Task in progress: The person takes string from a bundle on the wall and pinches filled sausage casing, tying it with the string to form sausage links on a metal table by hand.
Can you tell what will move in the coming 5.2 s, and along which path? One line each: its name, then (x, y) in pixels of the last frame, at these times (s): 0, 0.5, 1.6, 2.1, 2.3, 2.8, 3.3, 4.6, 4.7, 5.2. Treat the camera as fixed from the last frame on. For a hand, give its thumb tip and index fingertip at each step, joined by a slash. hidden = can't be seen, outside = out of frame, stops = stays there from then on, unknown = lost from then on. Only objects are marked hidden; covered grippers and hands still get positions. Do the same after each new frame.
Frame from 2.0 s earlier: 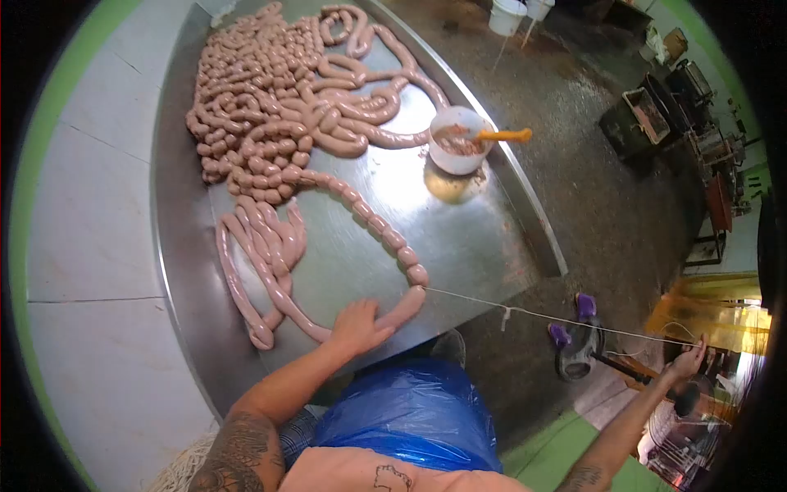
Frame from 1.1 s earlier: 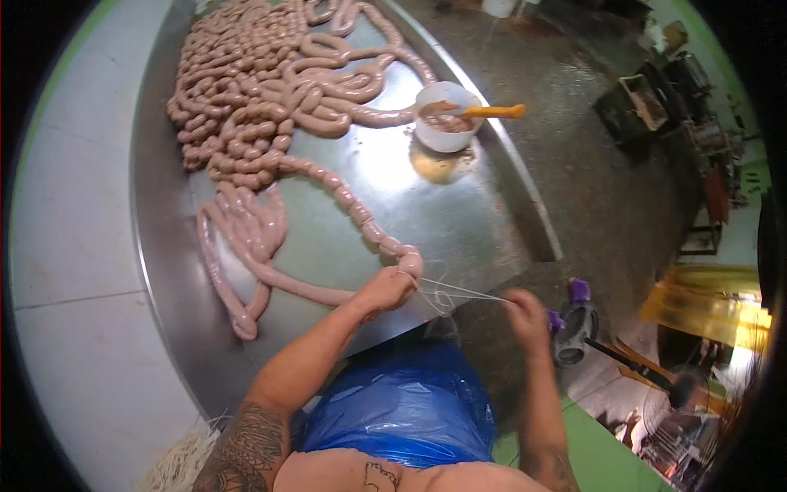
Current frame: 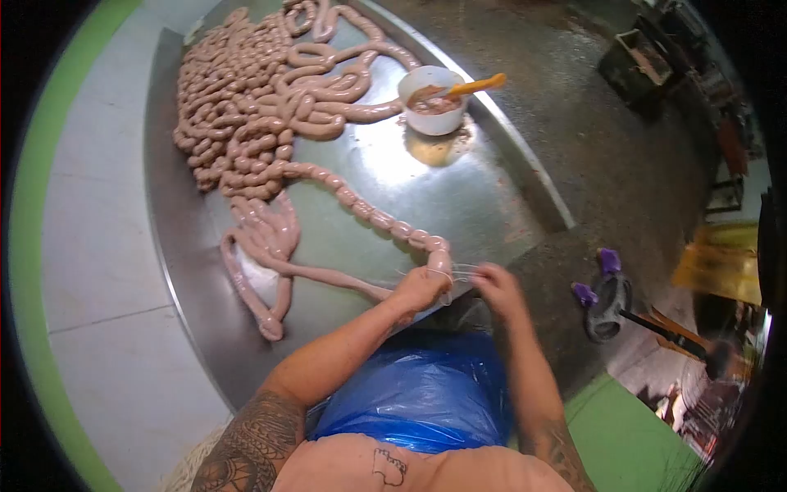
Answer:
long pink sausage strand: (438, 261) (440, 262) (387, 255) (382, 251) (378, 242) (407, 247) (366, 239) (385, 230) (391, 235) (388, 246)
white string: (460, 272) (542, 337) (454, 313) (409, 271) (413, 265) (565, 284) (551, 267) (575, 298) (530, 311) (380, 258)
left hand: (444, 274)/(445, 285) (435, 269)/(434, 281) (396, 266)/(385, 253) (388, 263)/(381, 252) (390, 254)/(394, 270) (396, 239)/(391, 254) (378, 255)/(382, 259) (394, 253)/(396, 260) (390, 263)/(386, 260) (398, 266)/(394, 264)
right hand: (482, 281)/(480, 276) (719, 417)/(721, 408) (638, 408)/(652, 398) (374, 242)/(367, 244) (426, 262)/(429, 261) (709, 336)/(709, 328) (690, 307)/(687, 305) unknown

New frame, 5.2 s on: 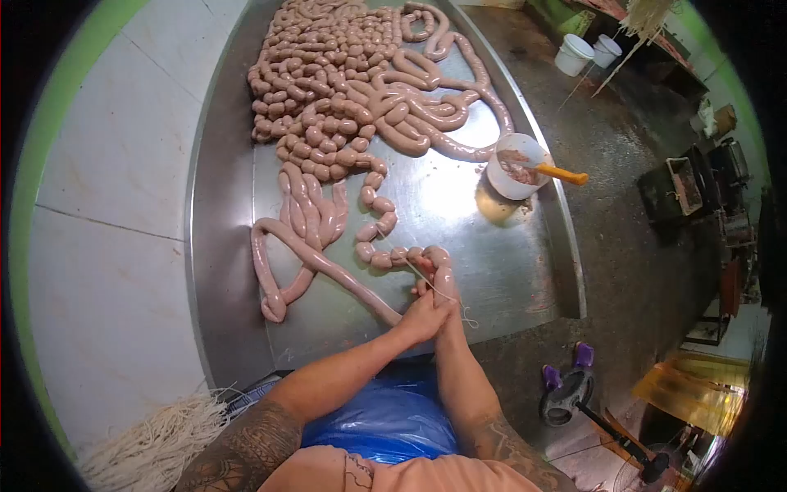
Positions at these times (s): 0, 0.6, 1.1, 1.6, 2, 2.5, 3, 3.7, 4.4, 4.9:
long pink sausage strand: (443, 280) (474, 283) (469, 291) (478, 281) (473, 286) (487, 290) (480, 289) (495, 288) (468, 284) (435, 267)
white string: (433, 288) (573, 374) (475, 318) (557, 384) (490, 323) (533, 348) (463, 311) (549, 377) (532, 369) (534, 353)
left hand: (446, 301)/(438, 298) (467, 299)/(466, 300) (472, 310)/(464, 311) (471, 295)/(472, 301) (468, 305)/(468, 308) (475, 311)/(476, 308) (491, 305)/(476, 314) (486, 289)/(484, 291) (465, 289)/(465, 293) (435, 269)/(441, 275)
right hand: (437, 267)/(426, 262) (666, 446)/(672, 439) (453, 282)/(442, 281) (638, 461)/(641, 454) (495, 336)/(487, 330) (602, 397)/(600, 394) (479, 298)/(467, 289) (612, 460)/(612, 456) (595, 454)/(594, 451) (613, 440)/(612, 436)

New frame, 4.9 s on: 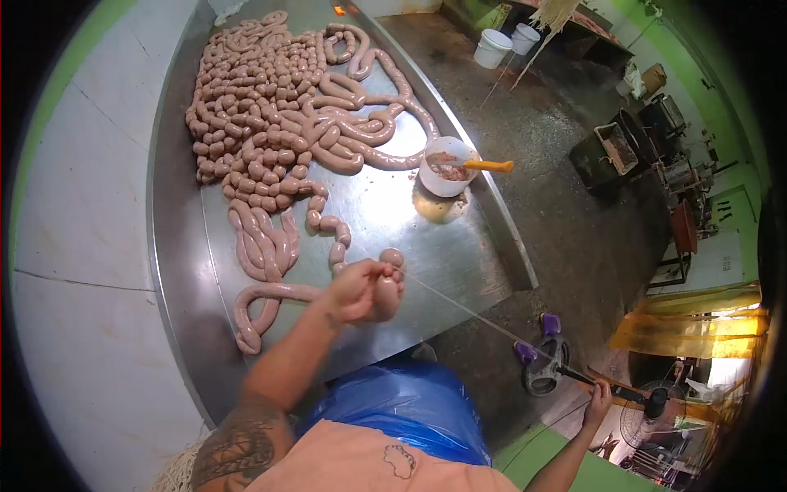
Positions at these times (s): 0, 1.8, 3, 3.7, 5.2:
long pink sausage strand: (390, 268) (431, 279) (426, 291) (436, 286) (437, 292)
white string: (498, 328) (522, 320) (458, 317) (510, 338) (466, 308)
left hand: (390, 270)/(397, 273) (426, 288)/(419, 282) (418, 308)/(413, 300) (432, 296)/(432, 303) (424, 311)/(421, 298)
right hand: (598, 385)/(596, 382) (600, 358)/(600, 349) (466, 307)/(461, 293) (593, 369)/(593, 365) (473, 309)/(474, 296)

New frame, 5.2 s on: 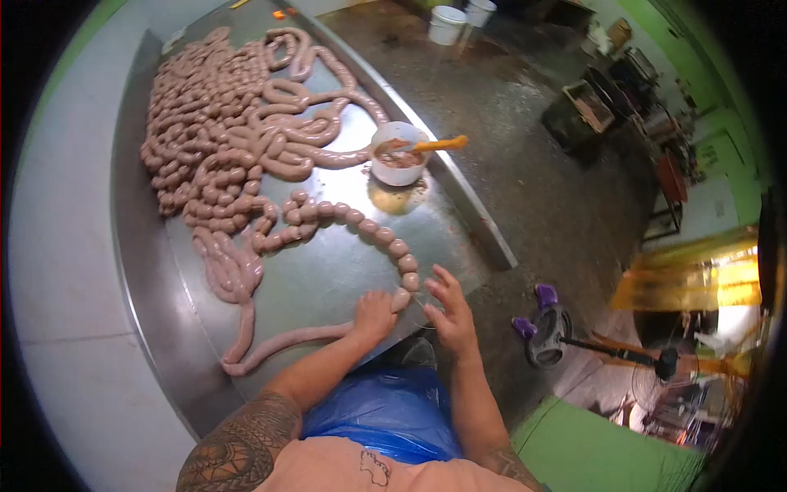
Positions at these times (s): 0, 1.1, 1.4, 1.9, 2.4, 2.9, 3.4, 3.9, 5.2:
long pink sausage strand: (406, 288) (411, 290) (403, 295) (411, 286) (420, 291) (408, 292) (408, 273) (343, 239) (350, 277)
white string: (425, 307) (426, 313) (401, 313) (472, 318) (436, 295) (428, 313) (437, 308) (414, 289) (421, 291)
left hand: (394, 310)/(390, 297) (400, 312)/(393, 304) (408, 320)/(406, 314) (409, 301)/(410, 307) (408, 314)/(405, 307) (411, 308)/(409, 315) (305, 229)/(318, 229) (198, 131)/(208, 130) (254, 476)/(252, 471)
right hand: (433, 307)/(432, 294) (438, 314)/(437, 307) (404, 297)/(397, 288) (529, 337)/(527, 335) (433, 301)/(432, 288) (448, 320)/(440, 314) (466, 329)/(461, 327) (455, 315)/(450, 317) (463, 296)/(463, 296)

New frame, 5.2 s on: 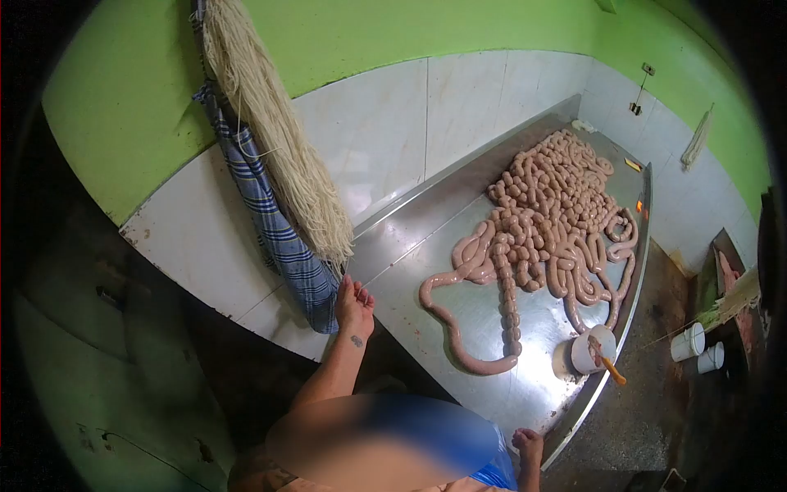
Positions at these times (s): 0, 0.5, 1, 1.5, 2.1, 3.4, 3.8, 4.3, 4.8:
long pink sausage strand: (512, 344) (512, 344) (512, 344) (512, 344) (512, 344) (512, 344) (512, 344) (510, 376) (514, 347)
white string: (514, 400) (515, 397) (522, 381) (543, 377) hidden hidden hidden hidden hidden
white string: (341, 271) (344, 270) (442, 350) (470, 326) (526, 373) (556, 320) (601, 283) (531, 436) (491, 382)
left hand: (348, 280)/(350, 279) (355, 281)/(356, 286) (508, 403)/(505, 405) (537, 385)/(539, 386) (529, 372)/(523, 377) (588, 386)/(594, 387) (650, 352)/(664, 355) (492, 389)/(495, 375) (511, 355)/(509, 351)
right hand: (519, 431)/(517, 432) (517, 436)/(515, 437) (513, 405)/(513, 401) (540, 391)/(540, 386) (526, 376)/(526, 378) (545, 403)/(553, 389) (570, 491)/(572, 488) outside (512, 339)/(509, 329)

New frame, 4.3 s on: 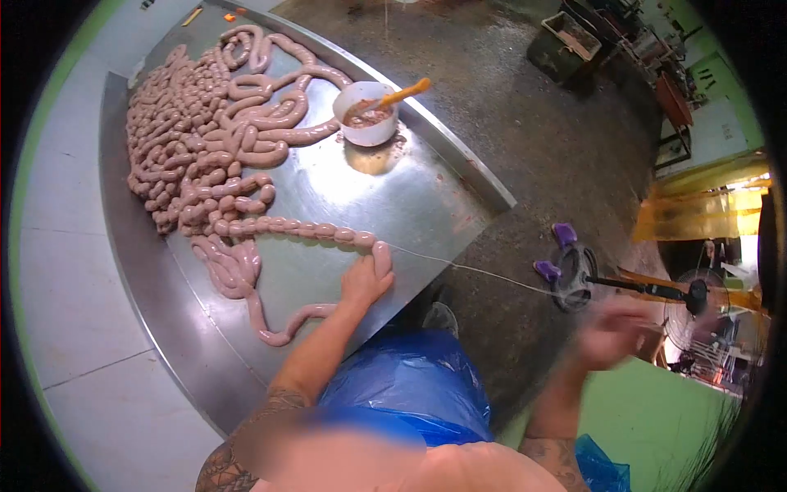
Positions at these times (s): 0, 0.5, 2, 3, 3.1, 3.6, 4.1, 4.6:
long pink sausage strand: (379, 250) (337, 256) (374, 254) (397, 263) (393, 255) (407, 285) (372, 274) (368, 268)
white string: (480, 271) (384, 289) (520, 281) (462, 282) (522, 292) (449, 286) (402, 297) (478, 357)
left hand: (394, 279)/(376, 268) (348, 269)/(344, 263) (380, 269)/(388, 274) (401, 277)/(400, 288) (391, 260)/(389, 274) (389, 301)/(386, 293) (383, 298)/(382, 304) (363, 279)/(362, 288)
right hand: (620, 314)/(625, 301) (327, 256)/(313, 256) (666, 312)/(666, 303) (533, 295)/(531, 288) (651, 329)/(650, 323) (425, 328)/(413, 314) (415, 302)/(412, 302) (584, 430)/(585, 427)

